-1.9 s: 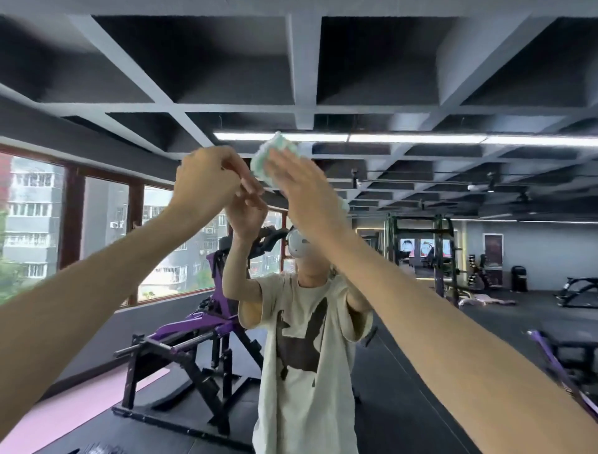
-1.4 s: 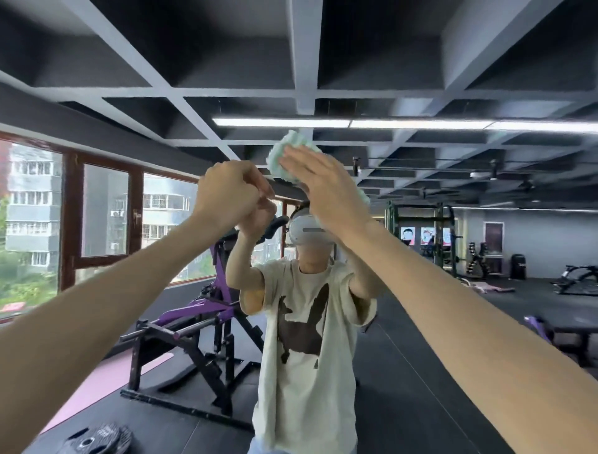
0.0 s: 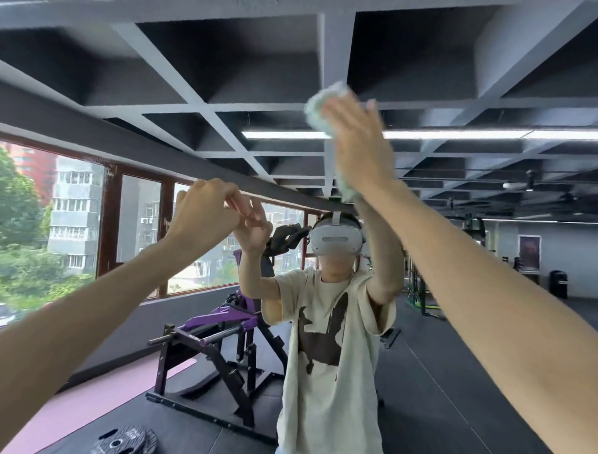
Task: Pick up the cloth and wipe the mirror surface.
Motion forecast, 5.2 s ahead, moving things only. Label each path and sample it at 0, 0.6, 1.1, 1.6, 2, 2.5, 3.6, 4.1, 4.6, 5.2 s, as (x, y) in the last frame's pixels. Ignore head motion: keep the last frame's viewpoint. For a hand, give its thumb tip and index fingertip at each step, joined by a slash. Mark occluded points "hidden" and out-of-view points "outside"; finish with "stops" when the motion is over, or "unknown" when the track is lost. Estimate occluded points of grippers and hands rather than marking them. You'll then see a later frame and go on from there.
light green cleaning cloth: (338, 136) (336, 210) (375, 295) (415, 321) (426, 326) (447, 219) (545, 204) (527, 244) (473, 268) (421, 298)
left hand: (222, 211)/(247, 212) (295, 201)/(312, 192) (327, 233)/(355, 230) (391, 284)/(417, 253) (430, 332)/(430, 305) (453, 239)/(459, 195) (552, 233)/(577, 188) (510, 267)/(542, 221) (465, 285)/(477, 243) (419, 313)/(426, 270)
right hand: (345, 137)/(317, 107) (336, 224)/(317, 191) (383, 290)/(358, 265) (393, 328)/(393, 291) (440, 339)/(462, 281) (536, 319)/(526, 277) outside outside outside (565, 362)/(547, 332)

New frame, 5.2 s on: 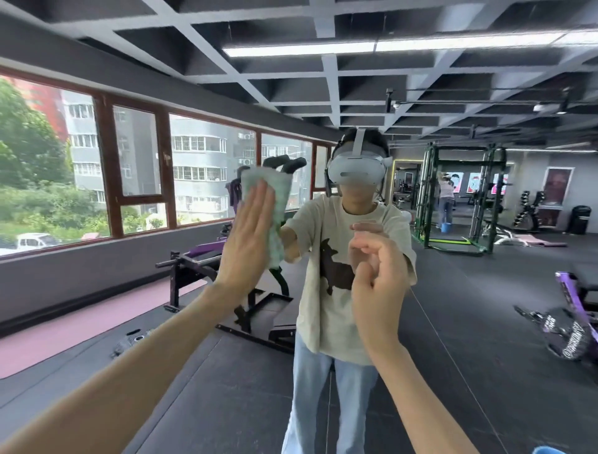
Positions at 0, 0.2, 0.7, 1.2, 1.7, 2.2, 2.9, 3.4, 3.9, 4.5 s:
light green cleaning cloth: (264, 213) (226, 195) (203, 191) (199, 236) (229, 291) (229, 258) (205, 225) (235, 342) (323, 389) (241, 340)
left hand: (266, 227)/(268, 187) (230, 201)/(202, 169) (208, 200)/(192, 164) (209, 251)/(189, 211) (229, 302)/(234, 268) (160, 285)/(193, 275) (127, 345)/(154, 351) (147, 425)/(163, 436) (190, 438)/outside (207, 395)/(221, 412)
right hand: (370, 267)/(355, 242) (338, 247)/(320, 228) (302, 230)/(284, 219) (284, 246)/(269, 232) (243, 310)/(234, 285) (226, 269)/(223, 230) (216, 242)/(197, 207) (244, 351)/(222, 325) (321, 390)/(325, 371) (236, 342)/(213, 328)

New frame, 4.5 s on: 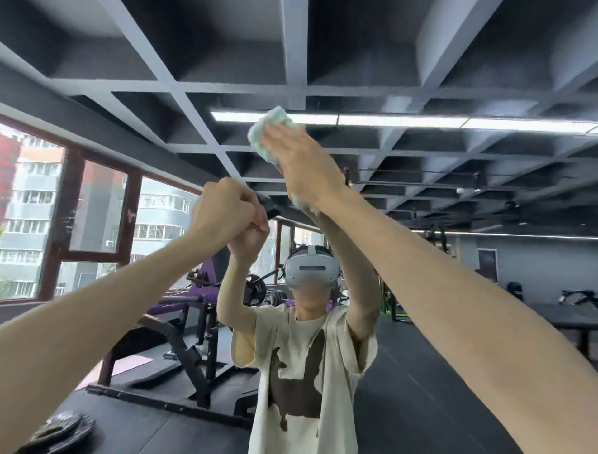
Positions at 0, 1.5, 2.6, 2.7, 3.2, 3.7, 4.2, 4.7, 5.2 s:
light green cleaning cloth: (285, 154) (390, 92) (476, 206) (403, 213) (437, 215) (482, 264) (565, 276) (472, 255) (389, 218)
left hand: (241, 214)/(263, 221) (250, 179)/(274, 191) (342, 283)/(376, 299) (355, 282)/(384, 293) (348, 263)/(379, 275) (391, 295)/(428, 315) (383, 309)/(426, 326) (314, 302)/(345, 298) (240, 321)/(273, 326)
right hand: (280, 155)/(256, 133) (390, 78)/(389, 54) (468, 202)/(466, 165) (399, 215)/(368, 193) (442, 220)/(420, 189) (484, 269)/(468, 236) (580, 279)/(571, 237) (467, 255)/(471, 215) (393, 219)/(382, 175)

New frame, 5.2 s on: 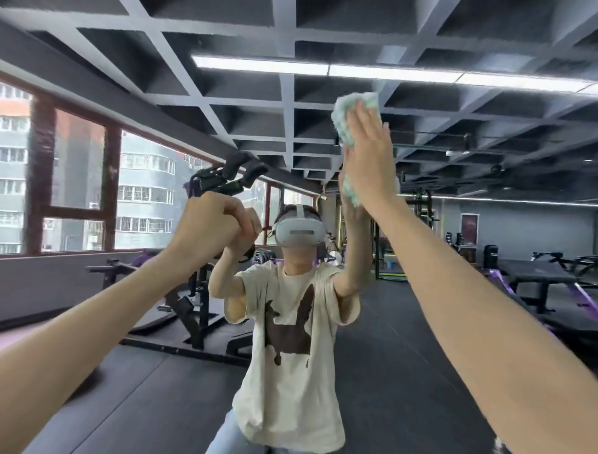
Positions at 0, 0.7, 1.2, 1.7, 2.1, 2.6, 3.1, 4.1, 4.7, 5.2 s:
light green cleaning cloth: (361, 145) (229, 237) (373, 255) (455, 307) (475, 313) (473, 222) (371, 321) (378, 397) outside (303, 364)
left hand: (219, 227)/(249, 232) (153, 251)/(182, 255) (251, 269)/(274, 276) (295, 312)/(322, 321) (300, 304)/(329, 313) (335, 284)/(362, 296) (306, 318)/(313, 329) (270, 422)/(288, 428) (241, 439)/(252, 451) (242, 413)/(257, 416)
right hand: (364, 146)/(355, 101) (230, 248)/(195, 223) (367, 262)/(375, 222) (459, 311)/(459, 279) (476, 321)/(495, 286) (474, 225)/(488, 190) (366, 334)/(349, 305) (380, 415)/(354, 389) outside (308, 370)/(282, 343)

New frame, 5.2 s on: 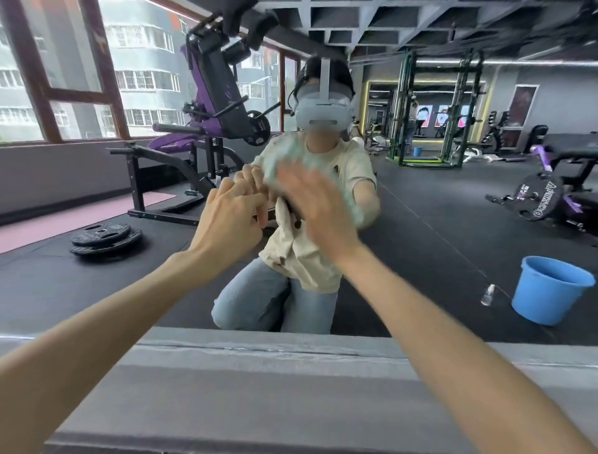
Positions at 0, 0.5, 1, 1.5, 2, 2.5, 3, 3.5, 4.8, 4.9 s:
light green cleaning cloth: (306, 183) (304, 54) (275, 338) (269, 52) (235, 271) (193, 55) (191, 49) (130, 16) (248, 49) (224, 59)
left hand: (246, 216)/(261, 221) (191, 209)/(212, 218) (178, 253)/(201, 263) (167, 213)/(194, 226) (144, 223)/(174, 233) (114, 92)/(139, 84) (228, 62)/(186, 20) (157, 46)/outside (243, 80)/(269, 30) (204, 82)/(233, 34)
right hand: (312, 189)/(283, 161) (319, 73)/(285, 26) (282, 359)/(270, 361) (291, 78)/(262, 24) (233, 279)/(215, 282) (180, 66)/(160, 22) outside outside (306, 30)/(301, 65) (290, 33)/(283, 61)

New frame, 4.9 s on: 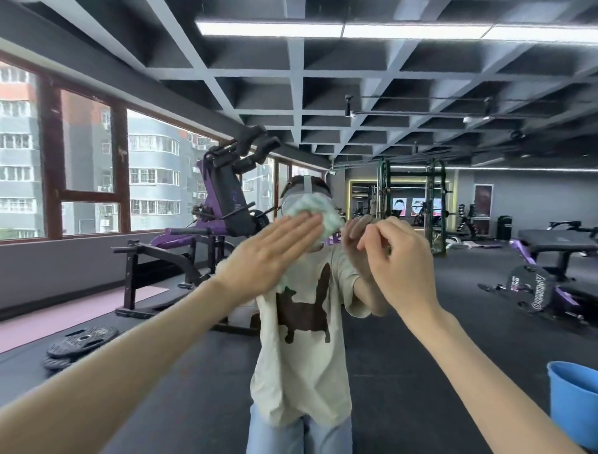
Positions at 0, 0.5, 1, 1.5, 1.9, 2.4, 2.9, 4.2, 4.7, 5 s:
light green cleaning cloth: (301, 232) (253, 256) (210, 256) (162, 171) (116, 84) (22, 110) (114, 171) (25, 103) outside (8, 70)
left hand: (278, 247)/(314, 218) (237, 274)/(266, 247) (188, 276)/(215, 238) (166, 186)/(169, 143) (127, 101)/(130, 68) (34, 105)/(24, 76) (109, 195)/(132, 160) outside outside outside
right hand: (371, 227)/(365, 246) (284, 219)/(284, 242) (277, 253)/(272, 274) (190, 152)/(197, 183) outside/(134, 42) (104, 82)/(103, 110) (121, 142)/(126, 165) (0, 119)/outside outside (3, 81)/outside

